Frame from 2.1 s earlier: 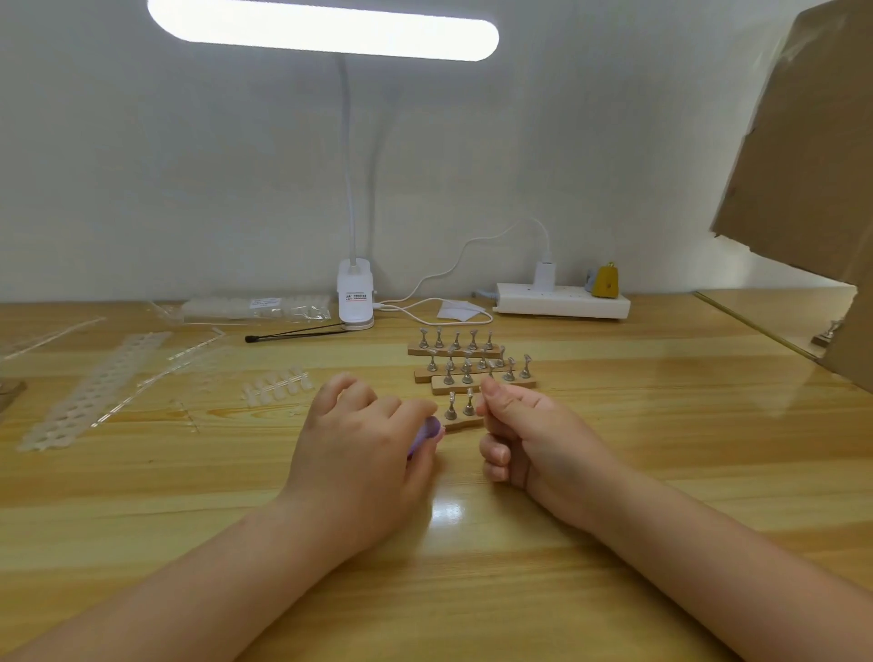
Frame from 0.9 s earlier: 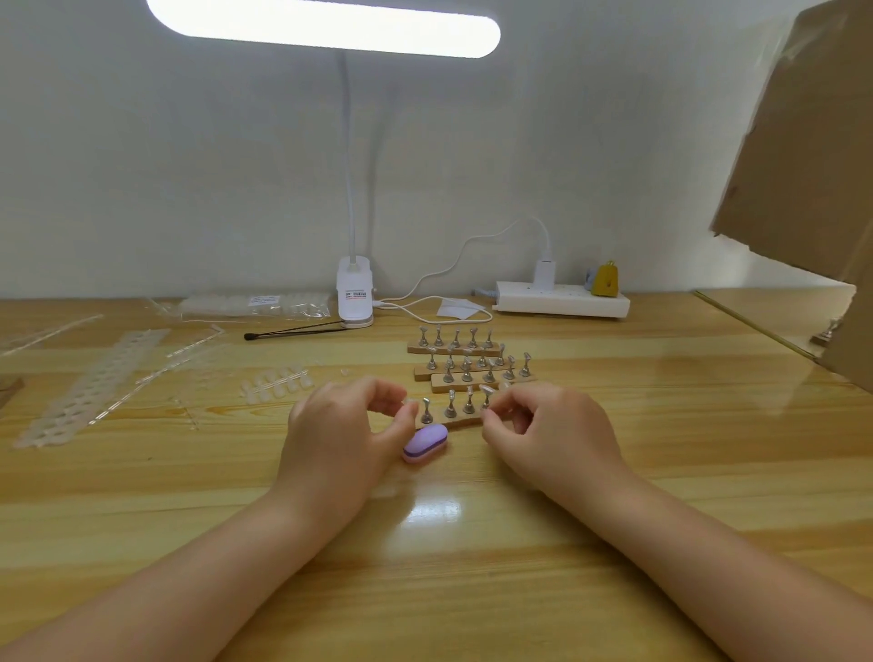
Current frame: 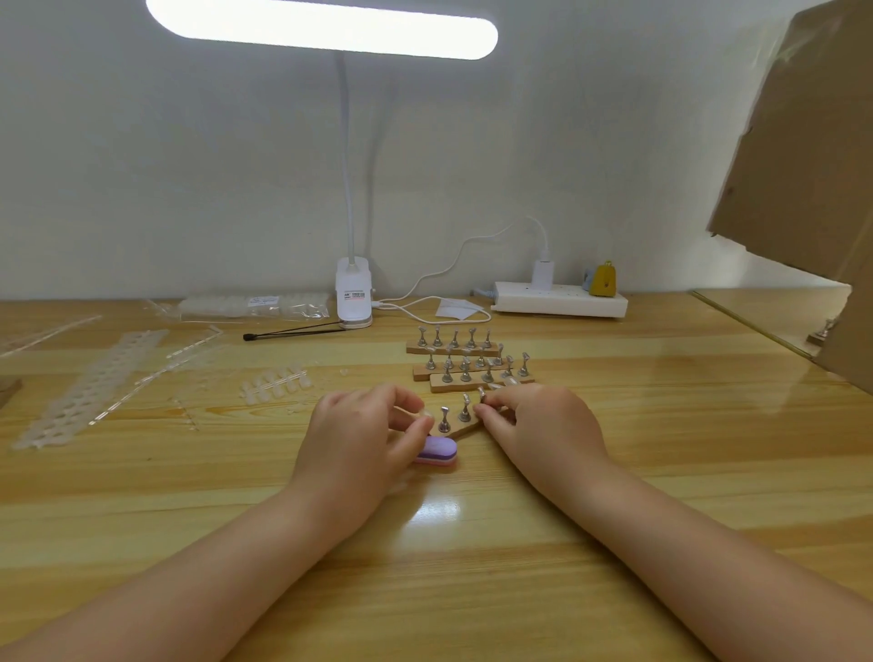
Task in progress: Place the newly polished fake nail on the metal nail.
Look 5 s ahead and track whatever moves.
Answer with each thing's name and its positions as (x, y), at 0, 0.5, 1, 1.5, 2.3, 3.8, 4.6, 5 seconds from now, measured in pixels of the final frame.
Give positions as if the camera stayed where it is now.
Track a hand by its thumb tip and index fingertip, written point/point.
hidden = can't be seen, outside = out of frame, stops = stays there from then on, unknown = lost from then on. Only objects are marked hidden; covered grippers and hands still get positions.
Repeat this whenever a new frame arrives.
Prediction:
wooden nail stand base: (468, 426) (465, 428) hidden hidden hidden (466, 423) (450, 417) (450, 417)
small metal nail holder: (483, 399) (484, 396) (453, 421) (454, 424) (463, 408) (485, 402) (478, 398) (478, 398)
clear fake nail: hidden hidden (448, 408) (450, 412) (463, 398) (484, 394) (478, 388) (478, 388)
left hand: (432, 410)/(422, 401) (437, 400)/(426, 382) (450, 415)/(443, 392) (453, 421)/(450, 396) (457, 416)/(452, 436) (421, 390)/(428, 405) (364, 409)/(342, 412) (439, 406)/(424, 371)
right hand: (476, 395)/(475, 401) (476, 401)/(480, 411) (455, 419)/(448, 418) (458, 422)/(448, 419) (467, 423)/(458, 417) (483, 405)/(478, 399) (469, 426)/(459, 420) (455, 402)/(448, 422)

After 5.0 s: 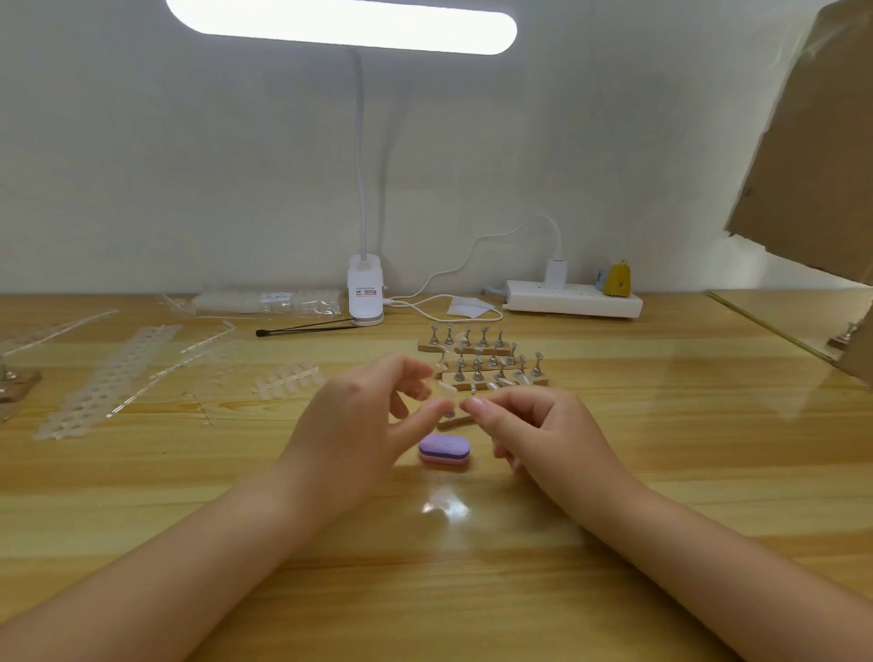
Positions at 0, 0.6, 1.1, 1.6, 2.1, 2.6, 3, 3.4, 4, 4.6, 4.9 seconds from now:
purple oval nail buffer: (445, 449) (445, 449) (445, 449) (445, 449) (453, 449) (435, 399) (449, 396) (452, 393) (482, 417) (475, 419) (471, 420)
clear fake nail: hidden (455, 417) (453, 419) (463, 416) (462, 419) (488, 388) (480, 397) (480, 396) hidden hidden hidden
left hand: (454, 405)/(438, 369) (452, 394)/(451, 404) (436, 400)/(421, 415) (438, 404)/(434, 388) (453, 422)/(453, 423) (427, 408)/(438, 378) (437, 408)/(460, 371) (445, 398)/(446, 350) (467, 407)/(490, 356) (486, 434)/(525, 408) (508, 448)/(543, 440)
right hand: (469, 401)/(462, 421) (457, 416)/(457, 428) (457, 422)/(461, 435) (464, 418)/(461, 424) (458, 423)/(460, 436) (488, 395)/(487, 395) (482, 409)/(477, 409) (482, 407)/(479, 409) (476, 408)/(480, 421) (469, 431)/(472, 439) (463, 420)/(463, 442)

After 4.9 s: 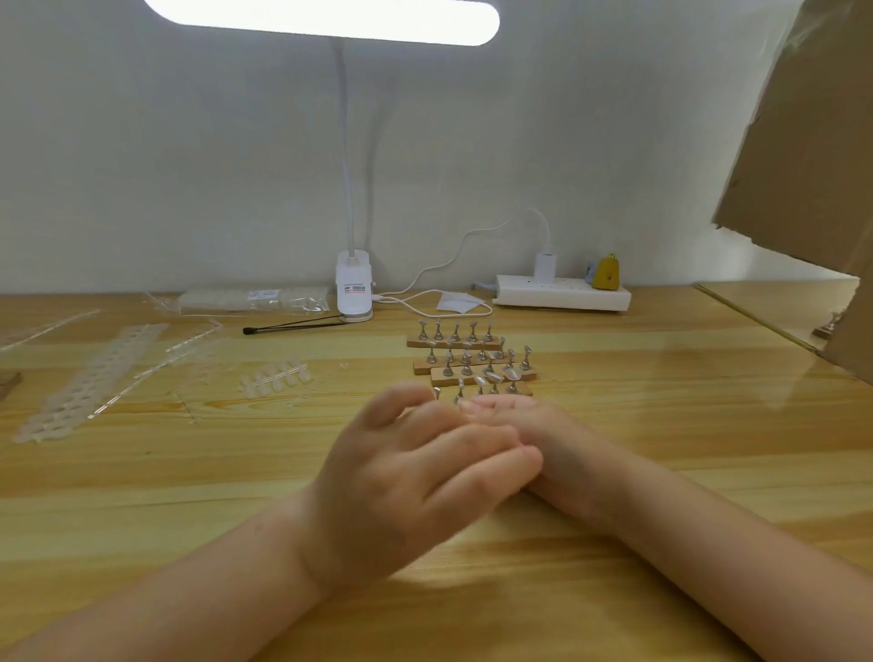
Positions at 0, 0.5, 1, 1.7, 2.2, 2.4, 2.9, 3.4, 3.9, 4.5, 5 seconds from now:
purple oval nail buffer: (450, 413) (444, 414) hidden hidden (449, 415) (449, 416) (455, 422) (451, 427) (448, 419) (412, 398) (420, 402)
left hand: (494, 442)/(527, 433) (436, 392)/(459, 383) (478, 423)/(504, 421) (478, 425)/(506, 412) (439, 397)/(462, 390) (459, 418)/(493, 412) (446, 399)/(466, 397) (471, 428)/(495, 423) (441, 400)/(458, 397) (443, 396)/(458, 396) (463, 412)/(487, 406)
right hand: (449, 415)/(449, 437) (459, 392)/(467, 422) (452, 394)/(455, 421) (452, 414)/(447, 427) (452, 405)/(460, 429) (448, 410)/(458, 430) (450, 396)/(465, 430) (443, 418)/(455, 444) (451, 400)/(468, 433) (451, 404)/(462, 433) (451, 415)/(458, 436)

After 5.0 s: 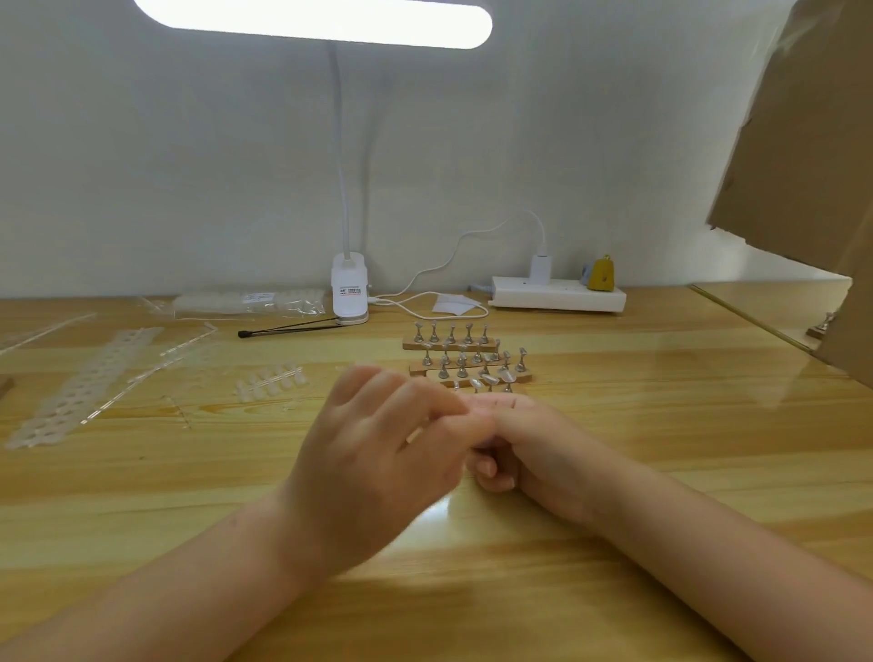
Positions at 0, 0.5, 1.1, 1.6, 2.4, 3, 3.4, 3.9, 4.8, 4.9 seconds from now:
purple oval nail buffer: (415, 405) (423, 409) (449, 430) (428, 412) hidden hidden (397, 400) (392, 406) (384, 417) hidden
clear fake nail: hidden hidden hidden (454, 406) (455, 404) (456, 403) (454, 398) (457, 394) (462, 386) (456, 401)
left hand: (458, 415)/(481, 409) (440, 407)/(463, 405) (466, 428)/(496, 413) (425, 396)/(434, 396) (452, 420)/(476, 421) (415, 395)/(440, 394) (425, 391)/(441, 392) (464, 420)/(482, 427) (432, 412)/(418, 378) (464, 420)/(461, 387)
right hand: (446, 418)/(453, 439) (446, 406)/(448, 432) (439, 417)/(451, 437) (447, 400)/(461, 438) (446, 401)/(465, 441) (450, 395)/(463, 431) (448, 394)/(464, 425) (447, 394)/(452, 433) (456, 384)/(463, 421) (457, 387)/(457, 423)

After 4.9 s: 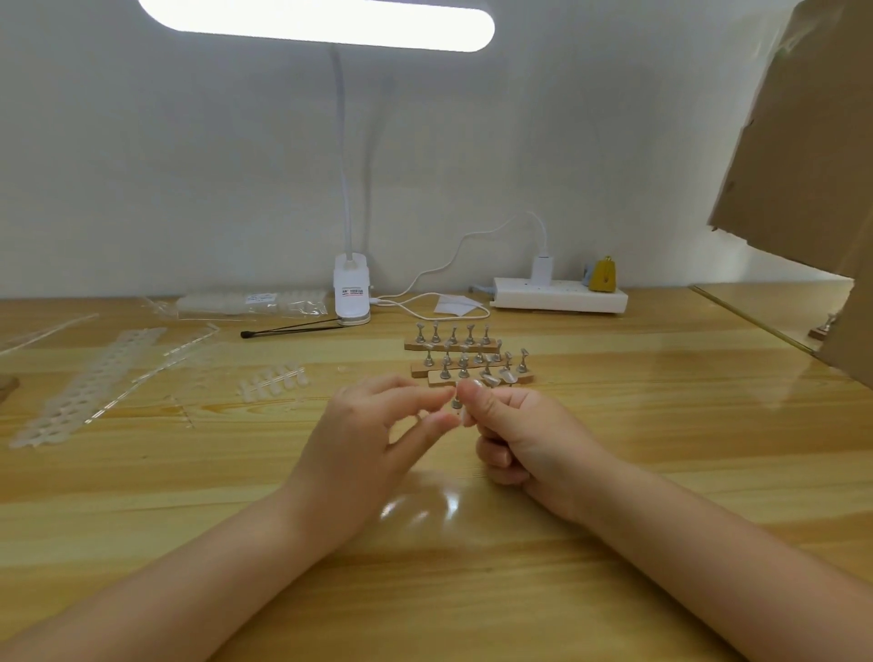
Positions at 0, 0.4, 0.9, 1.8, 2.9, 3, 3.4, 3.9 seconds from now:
wooden nail stand base: (445, 418) (445, 418) (458, 413) (467, 428) hidden hidden hidden hidden
small metal nail holder: (455, 398) (456, 398) (457, 398) (481, 397) (449, 418) (449, 418) (450, 416) hidden
left hand: (465, 420)/(462, 388) (463, 427)/(469, 400) (427, 410)/(433, 403) (454, 421)/(455, 406) (450, 416)/(451, 402) (453, 417)/(451, 404) (460, 423)/(459, 397) (450, 421)/(446, 440)
right hand: (458, 387)/(458, 423) (465, 367)/(470, 423) (466, 405)/(467, 418) (473, 403)/(475, 409) (451, 425)/(439, 411) (452, 424)/(441, 413) (455, 420)/(448, 412) (454, 426)/(452, 423)

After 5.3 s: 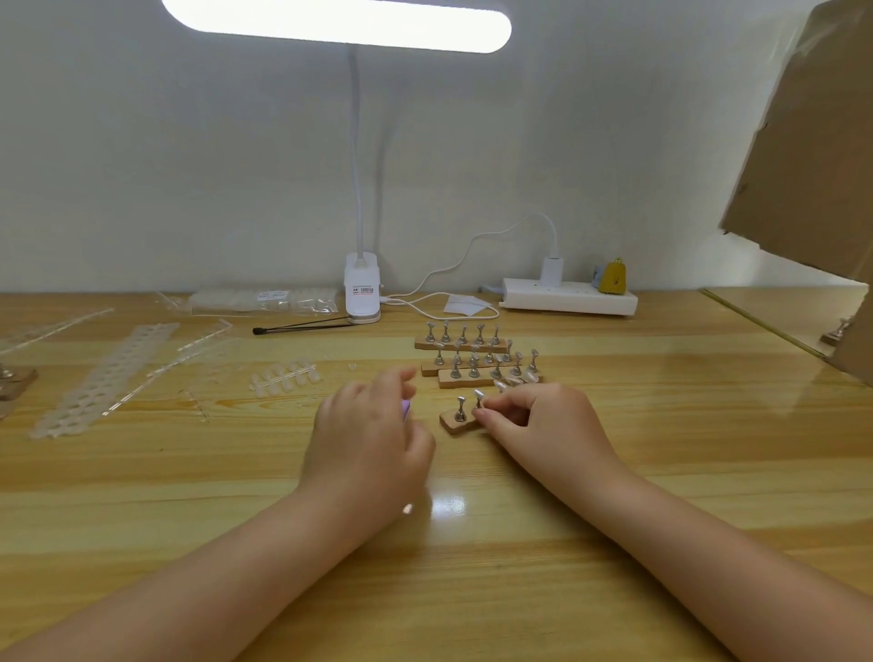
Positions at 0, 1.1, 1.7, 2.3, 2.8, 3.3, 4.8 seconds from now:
wooden nail stand base: (469, 422) (481, 408) stops
clear plastic nail strip: hidden (386, 403) (416, 400) (456, 396) (454, 389) (443, 367) hidden
left hand: (421, 406)/(414, 353) (372, 388)/(361, 392) (385, 407)/(368, 385) (450, 403)/(460, 392) (457, 415)/(463, 403) (446, 403)/(452, 396) (391, 385)/(385, 363)
right hand: (476, 407)/(473, 404) (468, 427)/(462, 422) (472, 429)/(465, 423) (456, 413)/(449, 425) (456, 415)/(465, 432) (451, 415)/(455, 431) (467, 403)/(472, 414)

